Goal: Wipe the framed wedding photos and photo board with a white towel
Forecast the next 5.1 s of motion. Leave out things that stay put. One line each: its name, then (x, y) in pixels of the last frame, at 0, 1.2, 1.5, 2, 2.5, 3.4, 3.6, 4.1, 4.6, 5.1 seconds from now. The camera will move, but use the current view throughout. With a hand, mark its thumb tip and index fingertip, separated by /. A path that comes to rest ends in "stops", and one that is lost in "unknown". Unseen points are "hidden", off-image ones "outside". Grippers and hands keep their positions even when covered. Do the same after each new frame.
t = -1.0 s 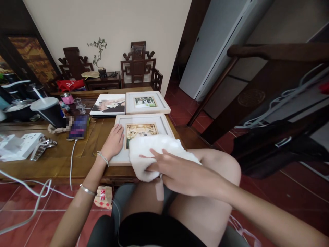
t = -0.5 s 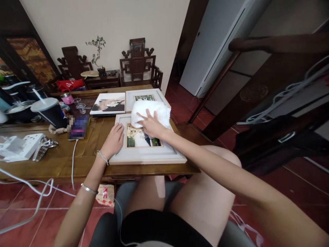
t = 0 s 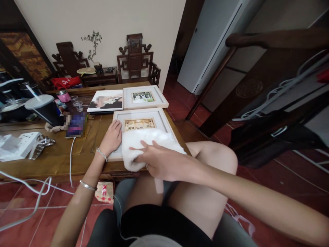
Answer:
folded white towel: (149, 147) (148, 138) (161, 139) (174, 116) (133, 110) (174, 127) (166, 112) (176, 146) (153, 111) (156, 145)
right hand: (151, 162)/(136, 164) (146, 153)/(136, 156) (156, 157)/(144, 155) (174, 127)/(160, 123) (129, 122)/(126, 121) (173, 137)/(161, 137) (161, 125)/(155, 123) (189, 159)/(169, 159) (151, 124)/(141, 121) (158, 161)/(142, 159)

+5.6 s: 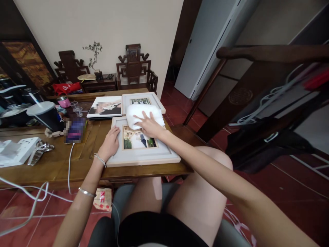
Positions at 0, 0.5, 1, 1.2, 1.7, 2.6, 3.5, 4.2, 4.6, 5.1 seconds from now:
folded white towel: (144, 117) (146, 147) (135, 118) (136, 127) (171, 130) (143, 147) (131, 118) (169, 124) (171, 129) (158, 124)
left hand: (116, 138)/(122, 130) (117, 138)/(122, 130) (117, 135)/(121, 127) (119, 131)/(121, 125) (118, 136)/(123, 130) (116, 138)/(123, 130) stops
right hand: (145, 128)/(133, 125) (156, 152)/(145, 155) (132, 128)/(123, 129) (134, 140)/(124, 142) (172, 139)/(157, 140) (139, 161)/(132, 163) (127, 127)/(122, 126) (169, 134)/(156, 135) (170, 140)/(156, 137) (154, 134)/(145, 132)

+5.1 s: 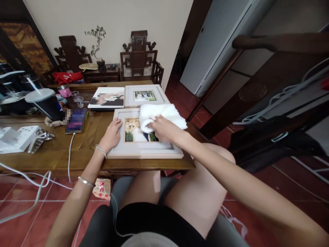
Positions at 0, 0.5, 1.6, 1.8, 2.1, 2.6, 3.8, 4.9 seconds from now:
folded white towel: (161, 117) (157, 130) (141, 110) (136, 114) (149, 137) (146, 137) (136, 101) (174, 125)
left hand: (116, 130)/(124, 123) (116, 130)/(124, 123) (122, 124)/(123, 115) (122, 122)/(122, 113) (123, 126)/(125, 121) (117, 130)/(125, 123) (121, 130)/(127, 125) (117, 130)/(126, 125)
right hand: (156, 128)/(147, 126) (156, 142)/(142, 136) (136, 123)/(126, 120) (129, 128)/(119, 126) (148, 151)/(135, 152) (144, 154)/(131, 154) (134, 116)/(123, 112) (178, 136)/(162, 137)

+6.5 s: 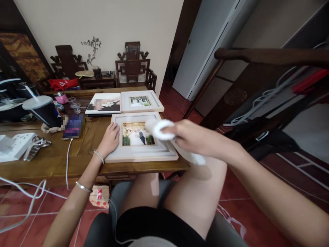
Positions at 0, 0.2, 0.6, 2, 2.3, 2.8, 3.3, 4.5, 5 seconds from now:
folded white towel: (171, 136) (165, 101) (158, 132) (149, 130) (145, 115) (146, 148) (135, 116) (183, 140) (154, 107)
left hand: (118, 133)/(122, 127) (118, 133)/(122, 127) (119, 133)/(122, 126) (119, 133)/(121, 127) (119, 133)/(122, 127) (119, 133)/(122, 126) (119, 127)/(119, 118) (115, 135)/(120, 125) (114, 135)/(121, 126)
right hand: (177, 137)/(159, 138) (164, 116)/(151, 114) (155, 144)/(146, 143) (149, 144)/(134, 140) (143, 128)/(132, 125) (148, 161)/(133, 163) (126, 130)/(119, 127) (177, 156)/(165, 159) (151, 120)/(141, 115)

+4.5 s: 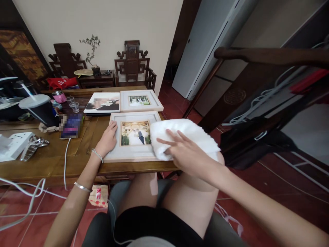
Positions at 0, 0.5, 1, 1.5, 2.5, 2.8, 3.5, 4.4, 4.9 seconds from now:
folded white towel: (182, 139) (153, 106) (142, 113) (169, 128) (170, 112) (161, 118) (158, 116) (151, 119) (155, 143)
left hand: (113, 135)/(119, 125) (113, 135)/(120, 126) (113, 134)/(120, 126) (113, 134)/(120, 126) (119, 132)/(120, 128) stops
right hand: (176, 156)/(164, 159) (150, 119)/(140, 114) (140, 123)/(134, 124) (168, 139)/(157, 141) (180, 125)/(163, 121) (157, 130)/(150, 127) (157, 128)/(146, 123) (148, 131)/(137, 125) (156, 156)/(139, 158)

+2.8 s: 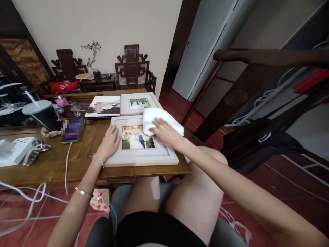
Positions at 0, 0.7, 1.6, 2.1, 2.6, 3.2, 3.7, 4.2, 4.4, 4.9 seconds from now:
folded white towel: (161, 121) (159, 120) (152, 122) (156, 147) (139, 118) (141, 146) (154, 146) (185, 143) (173, 126) (131, 116)
right hand: (158, 133)/(151, 131) (158, 132)/(147, 126) (149, 135)/(138, 129) (157, 161)/(140, 163) (136, 132)/(126, 129) (140, 165)/(127, 162) (145, 163)/(136, 162) (176, 158)/(165, 158) (171, 138)/(159, 137) (128, 129)/(125, 127)

